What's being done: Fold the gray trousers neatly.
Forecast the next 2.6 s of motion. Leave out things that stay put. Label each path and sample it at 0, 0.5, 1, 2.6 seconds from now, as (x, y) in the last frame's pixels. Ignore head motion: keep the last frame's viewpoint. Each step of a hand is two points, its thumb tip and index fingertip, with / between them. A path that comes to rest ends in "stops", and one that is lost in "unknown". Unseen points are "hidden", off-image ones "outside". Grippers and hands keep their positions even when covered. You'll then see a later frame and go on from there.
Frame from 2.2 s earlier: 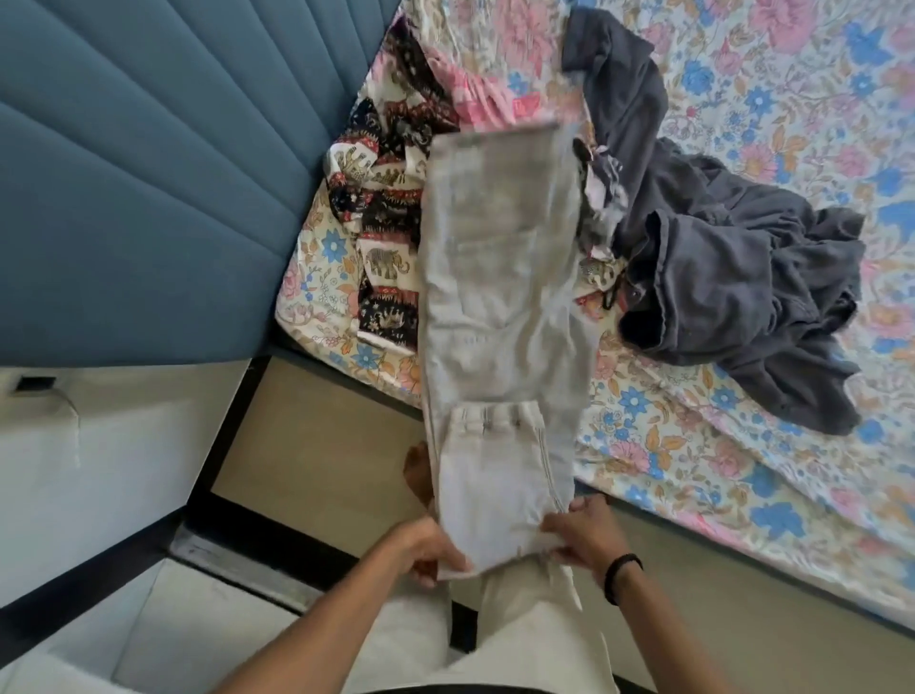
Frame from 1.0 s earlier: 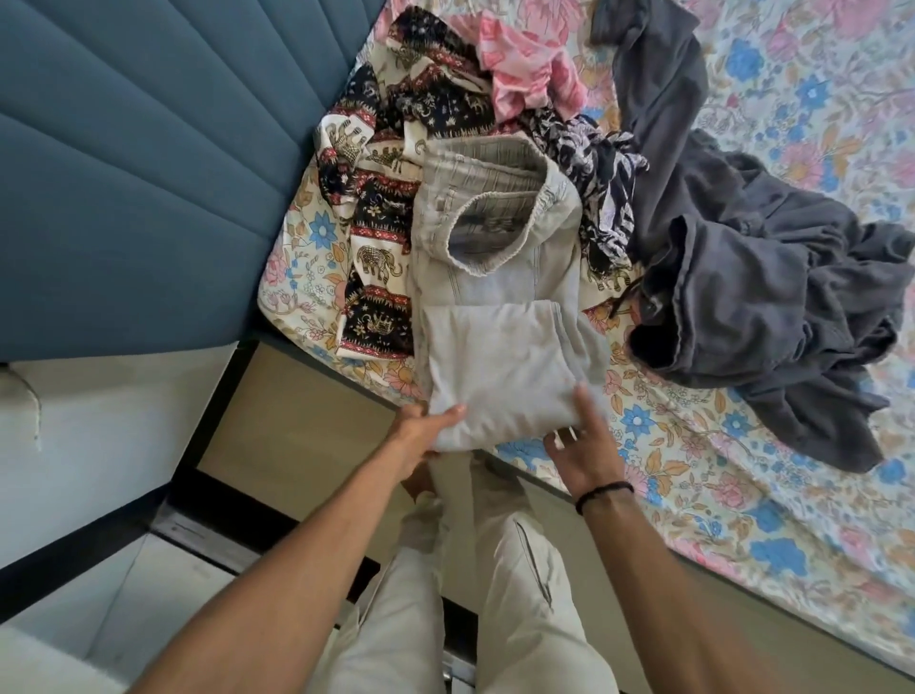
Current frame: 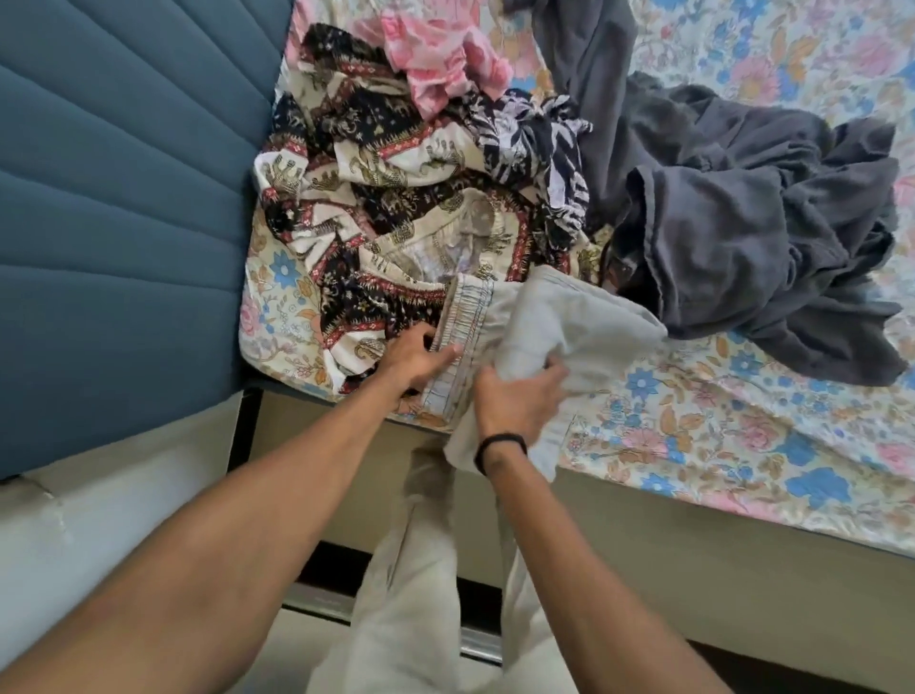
light gray trousers: (532, 343) (551, 338) (605, 386) outside
left hand: (466, 348)/(434, 334) (507, 389)/(513, 361) (562, 375)/(551, 374) (891, 489)/outside
right hand: (482, 357)/(537, 356) (474, 328)/(537, 353) (662, 410)/(652, 412) outside

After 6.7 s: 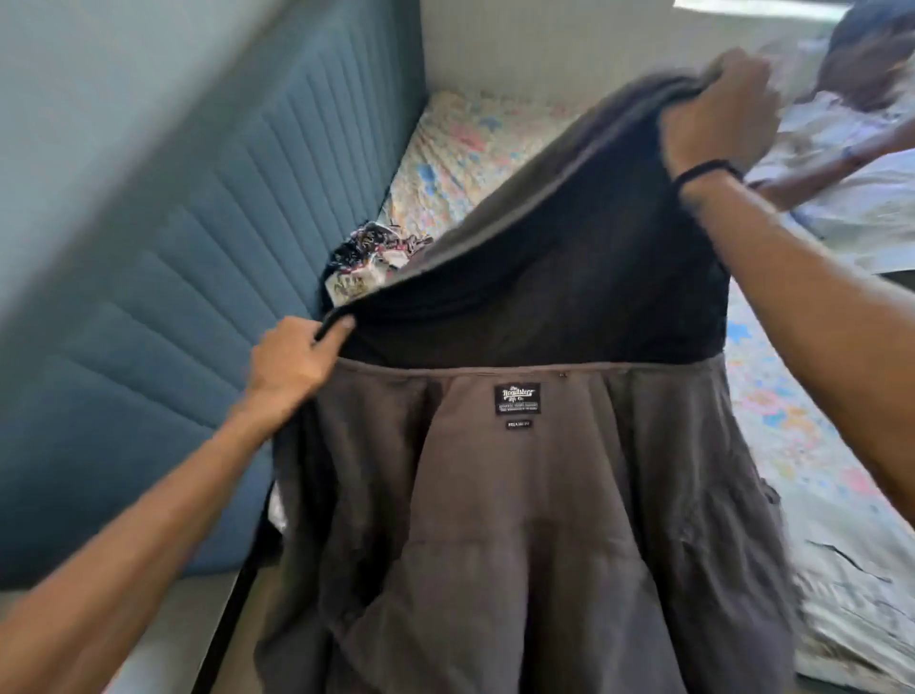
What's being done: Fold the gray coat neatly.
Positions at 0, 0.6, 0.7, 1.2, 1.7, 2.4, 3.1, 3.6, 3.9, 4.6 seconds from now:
dark gray hooded coat: (529, 472) (511, 444) (510, 447) (537, 433) (492, 442) (486, 424) (481, 427) (486, 430) (480, 426) (496, 426)
left hand: (352, 319)/(321, 365) (436, 354)/(419, 352) (437, 366)/(426, 368) (491, 370)/(490, 373) (477, 394)/(492, 387) (477, 376)/(473, 372) (477, 377)/(476, 381) (480, 375)/(480, 376) (477, 364)/(469, 372) (471, 367)/(472, 374)
right hand: (699, 87)/(705, 74) (618, 366)/(614, 373) (618, 377)/(615, 379) (586, 369)/(595, 370) (497, 406)/(498, 407) (483, 375)/(484, 375) (479, 388)/(483, 383) (482, 385)/(484, 382) (468, 375)/(470, 390) (564, 366)/(574, 380)

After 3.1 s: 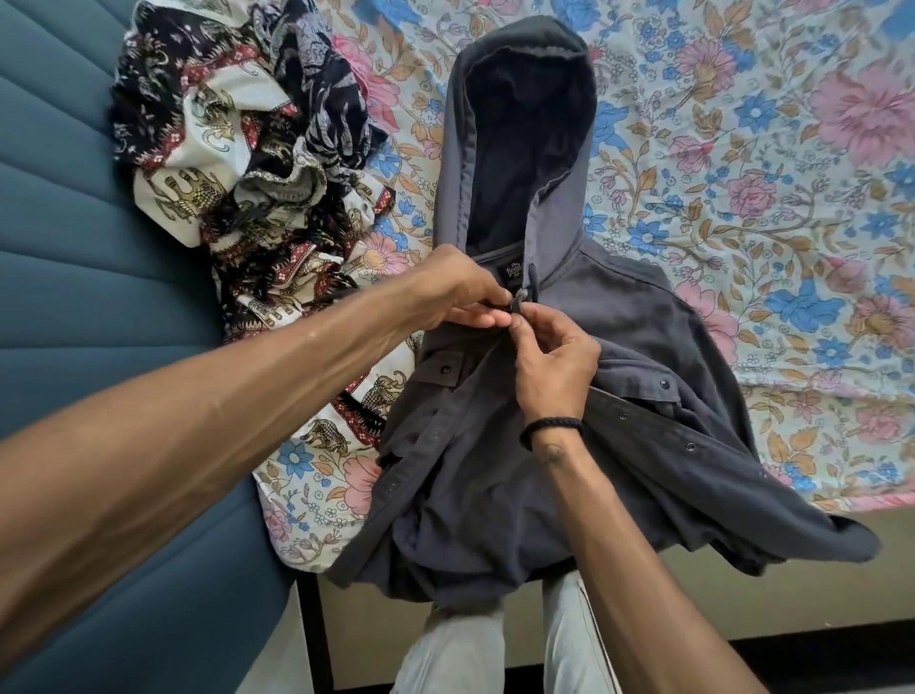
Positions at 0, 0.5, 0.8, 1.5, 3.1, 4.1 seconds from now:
dark gray hooded coat: (543, 386) (551, 385) (541, 387) (584, 402) (603, 206) (559, 181)
left hand: (506, 298)/(505, 303) (507, 288)/(506, 286) (498, 273)/(488, 291) (511, 320)/(500, 302) outside (509, 308)/(492, 305)
right hand: (516, 317)/(519, 306) (519, 308)/(520, 301) (492, 305)/(501, 326) (699, 248)/(717, 265) outside (565, 324)/(573, 304)

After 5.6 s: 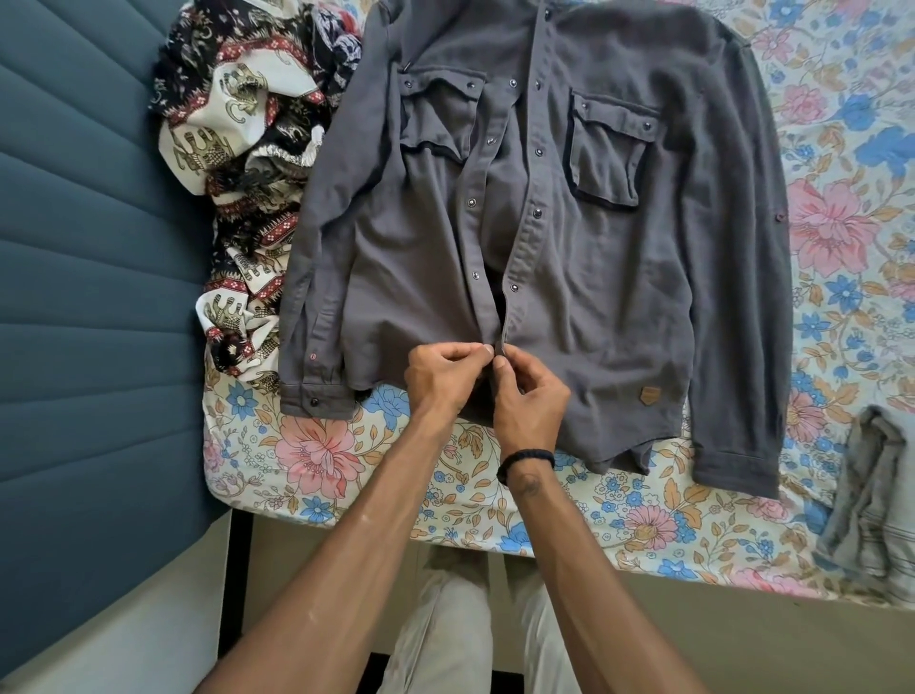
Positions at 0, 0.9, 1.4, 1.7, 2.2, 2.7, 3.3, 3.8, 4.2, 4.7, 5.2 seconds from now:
left hand: (494, 346)/(487, 348) (482, 443)/(489, 447) (493, 327)/(473, 318) (486, 339)/(478, 340) (495, 341)/(493, 340) (497, 342)/(498, 341) (497, 347)/(491, 341) (497, 345)/(489, 338) (487, 363)/(493, 363) (500, 266)/(480, 263) (488, 265)/(479, 267)
right hand: (499, 360)/(499, 348) (500, 444)/(507, 430) (491, 347)/(504, 343) (515, 354)/(512, 345) (509, 349)/(510, 341) (515, 341)/(515, 332) (513, 341)/(513, 335) (510, 343)/(511, 334) (514, 351)/(516, 365) (504, 279)/(529, 273) (537, 279)/(536, 280)

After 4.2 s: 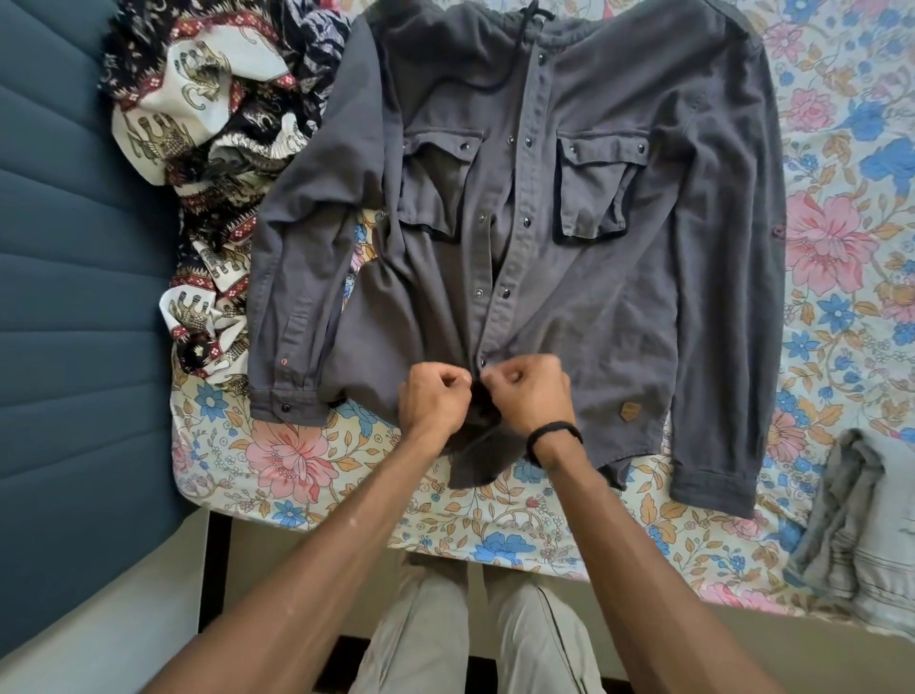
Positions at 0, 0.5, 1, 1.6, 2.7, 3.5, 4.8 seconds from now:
left hand: (465, 375)/(471, 374) (482, 273)/(462, 268) (469, 273)/(460, 274) (471, 279)/(463, 274) (458, 203)/(460, 231) (504, 199)/(479, 202) (502, 221)/(504, 222)
right hand: (493, 365)/(494, 379) (485, 288)/(513, 283) (519, 292)/(518, 293) (496, 285)/(496, 276) (498, 232)/(534, 227) (531, 208)/(531, 204) (511, 226)/(514, 229)

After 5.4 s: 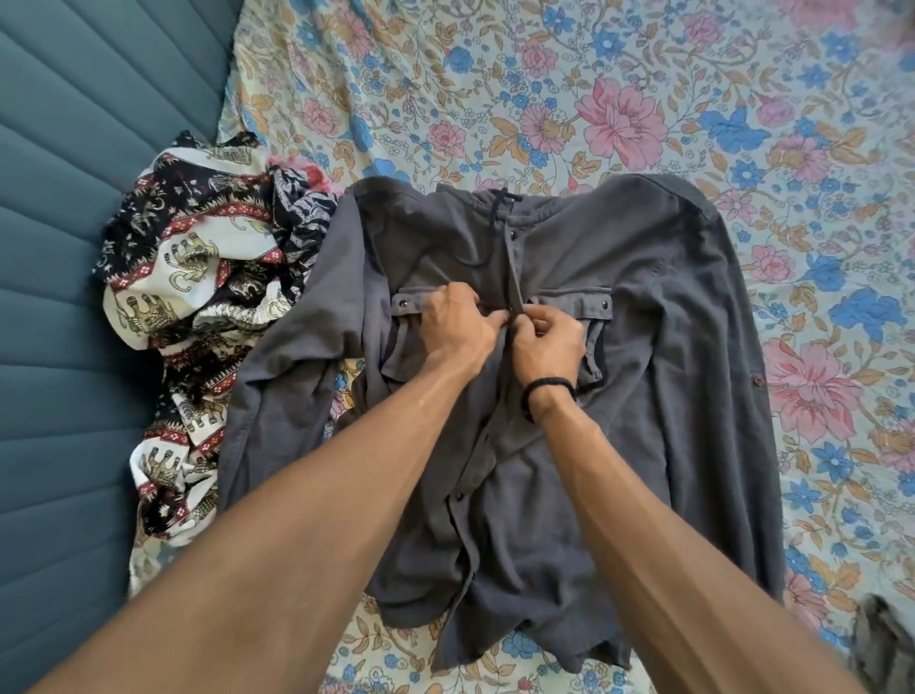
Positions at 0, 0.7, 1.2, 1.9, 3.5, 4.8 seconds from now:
dark gray hooded coat: (512, 408) (508, 404) (506, 407) (510, 435) hidden (548, 419)
left hand: (504, 306)/(474, 299) (492, 299)/(489, 298) (493, 301)/(494, 300) (380, 293)/(402, 261) unknown
right hand: (522, 319)/(520, 311) (510, 306)/(512, 297) (507, 302)/(507, 294) (660, 321)/(647, 299) unknown

